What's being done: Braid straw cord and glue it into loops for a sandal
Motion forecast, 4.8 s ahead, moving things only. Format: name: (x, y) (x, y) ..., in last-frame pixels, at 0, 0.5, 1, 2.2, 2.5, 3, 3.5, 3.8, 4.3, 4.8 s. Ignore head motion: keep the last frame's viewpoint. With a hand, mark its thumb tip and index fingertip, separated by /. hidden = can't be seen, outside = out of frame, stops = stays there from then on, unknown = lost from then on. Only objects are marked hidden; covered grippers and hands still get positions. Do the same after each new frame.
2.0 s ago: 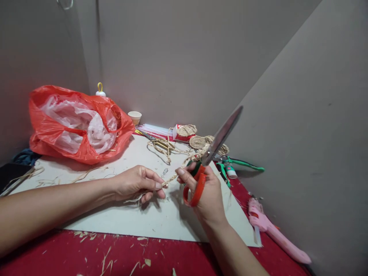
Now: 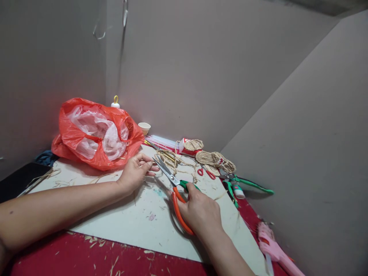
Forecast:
large orange and green scissors: (175, 184) (176, 185) (181, 184) (201, 183) (199, 183) (260, 175) (223, 182) (218, 188) (221, 189) (225, 190)
braided straw cord: (156, 165) (155, 165) (156, 163) (173, 183) (172, 193) (148, 194) (148, 193) (152, 193) stops
left hand: (155, 163)/(152, 162) (153, 160)/(150, 159) (152, 161)/(150, 158) (166, 173)/(170, 172) (161, 168)/(167, 171) (158, 165)/(160, 167) (161, 167)/(157, 169) (161, 170)/(154, 172) (163, 169)/(157, 168) (162, 168)/(157, 168)
right hand: (172, 191)/(184, 194) (172, 192)/(183, 195) (174, 190)/(185, 198) (184, 187)/(197, 198) (185, 187)/(196, 197) (235, 174)/(236, 188) (218, 181)/(223, 187) (214, 188)/(220, 194) (219, 194)/(224, 194) (220, 192)/(224, 191)

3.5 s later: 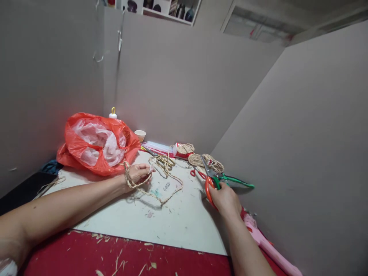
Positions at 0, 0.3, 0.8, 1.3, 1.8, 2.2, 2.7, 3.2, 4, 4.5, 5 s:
straw sandal with red and white beads: (198, 159) (198, 159) (198, 159) (198, 159) (198, 159) (199, 156) (196, 157) (171, 171) (159, 169) stops
right hand: (208, 180)/(213, 186) (205, 187)/(211, 192) (210, 192)/(215, 192) (211, 190)/(214, 189) (208, 176)/(212, 176) (206, 157)/(210, 157) (202, 155)/(202, 150) (176, 163)/(176, 160) (168, 163)/(168, 165) (166, 167)/(166, 170) (168, 166)/(167, 172)

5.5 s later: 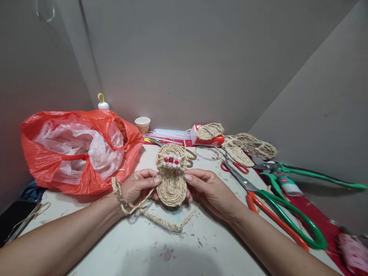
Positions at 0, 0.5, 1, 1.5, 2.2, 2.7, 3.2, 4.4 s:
braided straw cord: (155, 219) (152, 220) (152, 220) (152, 220) (152, 221) (151, 221) (151, 221) (147, 219)
straw sandal with red and white beads: (171, 175) (171, 177) (170, 179) (171, 178) (172, 180) (172, 180) (171, 183) (170, 193)
left hand: (163, 179)/(160, 180) (159, 177)/(158, 180) (159, 180)/(159, 180) (160, 179)/(159, 180) (160, 181)/(158, 180) (159, 183)/(159, 182) (161, 183)/(167, 181) (169, 194)/(176, 191)
right hand: (184, 176)/(181, 182) (183, 177)/(179, 181) (182, 179)/(184, 190) (182, 179)/(181, 185) (181, 185)/(180, 187) (179, 187)/(175, 187) (179, 183)/(177, 186) (176, 194)/(166, 184)

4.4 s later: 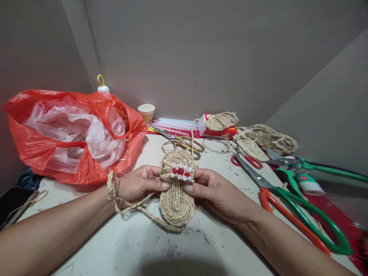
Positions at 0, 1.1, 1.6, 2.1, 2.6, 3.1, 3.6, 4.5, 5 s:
braided straw cord: (149, 215) (149, 221) (150, 219) (156, 228) (159, 227) (167, 219) (164, 217) (151, 219) (154, 222)
straw sandal with red and white beads: (177, 187) (179, 193) (175, 186) (179, 189) (175, 190) (164, 179) (161, 181) (158, 198) (162, 201)
straw sandal with thin braided straps: (221, 121) (221, 121) (221, 121) (221, 121) (221, 121) (221, 121) (217, 120) (167, 166) (171, 168)
left hand: (175, 189)/(183, 185) (176, 192)/(187, 190) (173, 184)/(184, 181) (179, 194)/(182, 181) (177, 188)/(178, 173) (167, 179)/(169, 163) (160, 175)/(162, 158) (172, 178)/(170, 168) (176, 183)/(180, 170)
right hand: (183, 189)/(171, 176) (186, 192)/(168, 178) (180, 188)/(172, 179) (175, 190)/(166, 177) (181, 187)/(171, 178) (206, 146)/(206, 151) (216, 123)/(215, 126) (176, 176)/(173, 167) (178, 177)/(169, 164)

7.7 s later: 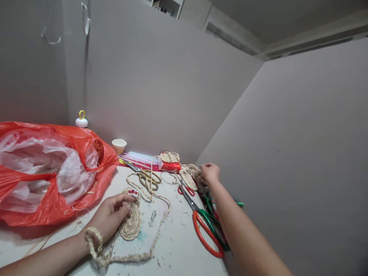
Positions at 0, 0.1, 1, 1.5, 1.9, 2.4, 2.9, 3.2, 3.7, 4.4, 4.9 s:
braided straw cord: (128, 258) (126, 259) (122, 258) (119, 257) (121, 257) (123, 256) (123, 257) (121, 256) (124, 258) (128, 260) (129, 261)
straw sandal with red and white beads: (131, 215) (130, 215) (126, 230) (130, 229) stops
straw sandal with wide woven strap: (199, 176) (200, 177) (139, 213) (130, 196) (131, 197) (135, 197) (136, 197) (136, 192) (135, 193) (132, 193) (140, 186)
left hand: (134, 209)/(136, 203) (134, 209)/(136, 203) (138, 202)/(141, 199) (131, 196)/(135, 189) (133, 197)/(139, 193) (136, 198)/(139, 191) (136, 198)/(140, 190) (135, 197)/(138, 191) (139, 205)/(135, 200) (136, 205)/(137, 196) (139, 204)/(137, 193)
right hand: (196, 162)/(197, 162) (201, 168)/(202, 167) (157, 207)/(151, 209) (146, 183)/(145, 189) (143, 188)/(143, 196) (147, 190)/(145, 188) (148, 189)/(146, 195) (139, 203)/(140, 204) (135, 204)/(136, 205) (136, 205)/(135, 206) (142, 197)/(140, 198)

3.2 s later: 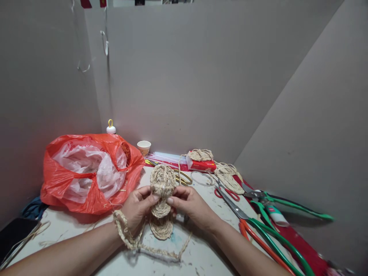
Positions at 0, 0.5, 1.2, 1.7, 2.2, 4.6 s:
braided straw cord: (153, 251) (156, 254) (160, 257) (161, 258) (163, 256) (159, 259)
straw sandal with red and white beads: (161, 227) (161, 227) (161, 227) (161, 227) (161, 214) (156, 218)
straw sandal with wide woven strap: (162, 190) (162, 191) (159, 191) (166, 184) (201, 160) (270, 201)
left hand: (162, 195)/(166, 190) (168, 204)/(163, 199) (165, 203)/(165, 195) (167, 203)/(164, 191) (162, 198)/(160, 194) (147, 196)/(150, 185)
right hand: (167, 201)/(168, 203) (163, 202)/(165, 204) (164, 203)/(164, 204) (169, 196)/(168, 197) (197, 165)/(197, 166) (277, 274)/(259, 252)

